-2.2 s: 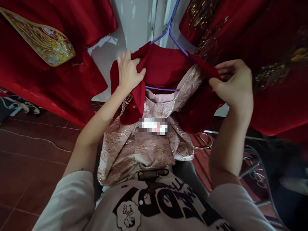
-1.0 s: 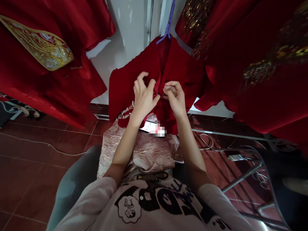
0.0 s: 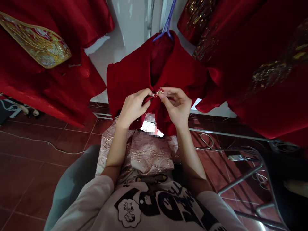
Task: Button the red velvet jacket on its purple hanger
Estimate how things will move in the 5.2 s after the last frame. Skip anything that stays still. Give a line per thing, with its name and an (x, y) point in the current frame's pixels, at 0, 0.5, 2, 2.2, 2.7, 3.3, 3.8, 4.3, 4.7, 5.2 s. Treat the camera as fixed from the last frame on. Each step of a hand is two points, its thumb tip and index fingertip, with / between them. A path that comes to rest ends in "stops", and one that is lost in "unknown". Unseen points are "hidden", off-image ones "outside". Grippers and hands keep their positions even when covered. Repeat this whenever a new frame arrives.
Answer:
left hand: (147, 101)/(153, 98) (150, 103)/(152, 100) (152, 101)/(153, 101) (149, 98)/(151, 100) (159, 124)/(152, 122) (151, 111)/(139, 115) (143, 109)/(140, 112) (134, 104)/(133, 103) (132, 108)/(126, 101) (130, 106)/(130, 98)
right hand: (159, 95)/(161, 91) (156, 96)/(158, 91) (154, 98)/(157, 91) (150, 106)/(158, 93) (161, 103)/(161, 105) (159, 105)/(161, 100) (142, 116)/(149, 103) (147, 112)/(154, 106) (144, 113)/(152, 105) (134, 100)/(138, 92)

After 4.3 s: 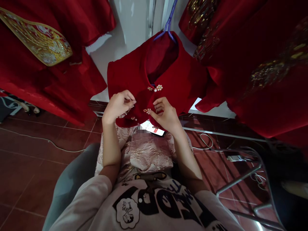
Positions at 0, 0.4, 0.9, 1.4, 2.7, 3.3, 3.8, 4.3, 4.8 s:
left hand: (134, 103)/(133, 102) (132, 107)/(126, 99) (131, 104)/(131, 97) (130, 101)/(132, 96) (131, 100)/(133, 96) (130, 102)/(129, 97) (132, 115)/(134, 108) (135, 112)/(135, 99) (135, 111)/(134, 102)
right hand: (147, 111)/(154, 105) (144, 112)/(153, 103) (134, 98)/(139, 91) (136, 98)/(138, 92) (137, 97)/(136, 93) (138, 97)/(137, 97) (150, 116)/(150, 113) (146, 116)/(146, 113) (146, 115)/(147, 112)

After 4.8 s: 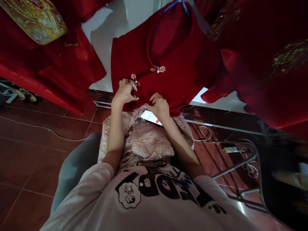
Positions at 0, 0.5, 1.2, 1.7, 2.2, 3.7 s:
left hand: (137, 100)/(135, 91) (136, 103)/(137, 100) (134, 101)/(132, 99) (133, 102)/(135, 104) (135, 104)/(136, 102) (135, 104)/(135, 99)
right hand: (148, 105)/(150, 101) (147, 107)/(148, 105) (140, 100)/(145, 101) (139, 101)/(140, 102) (141, 102)/(138, 102) (140, 105)/(141, 99)

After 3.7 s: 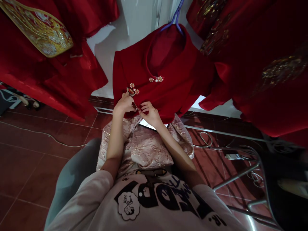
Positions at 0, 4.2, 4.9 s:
right hand: (140, 112)/(141, 106) (146, 128)/(143, 126) (142, 110)/(142, 108)

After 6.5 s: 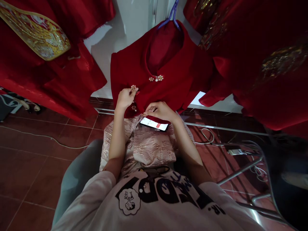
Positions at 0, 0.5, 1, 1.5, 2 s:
red velvet jacket: (158, 74) (160, 73) (163, 71) stops
left hand: (137, 90)/(134, 97) (157, 85)/(158, 81) (161, 80)/(159, 76) (161, 81)/(159, 77) (162, 78)/(164, 76)
right hand: (144, 114)/(146, 114) (159, 111)/(160, 112) (181, 103)/(181, 104) (190, 101)/(190, 102) (189, 101)/(189, 102)

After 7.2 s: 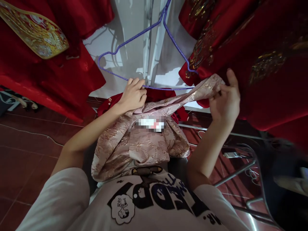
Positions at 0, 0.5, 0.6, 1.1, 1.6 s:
purple hanger: (155, 55) (155, 56) (157, 56) (157, 55) (163, 56)
left hand: (144, 94)/(144, 96) (139, 93)/(139, 100) (140, 93)/(140, 100) (144, 96)/(144, 101) (153, 93)/(151, 101)
right hand: (219, 89)/(227, 71) (219, 89)/(227, 71) (220, 88)/(227, 71) (226, 84)/(222, 60) (203, 85)/(214, 66)

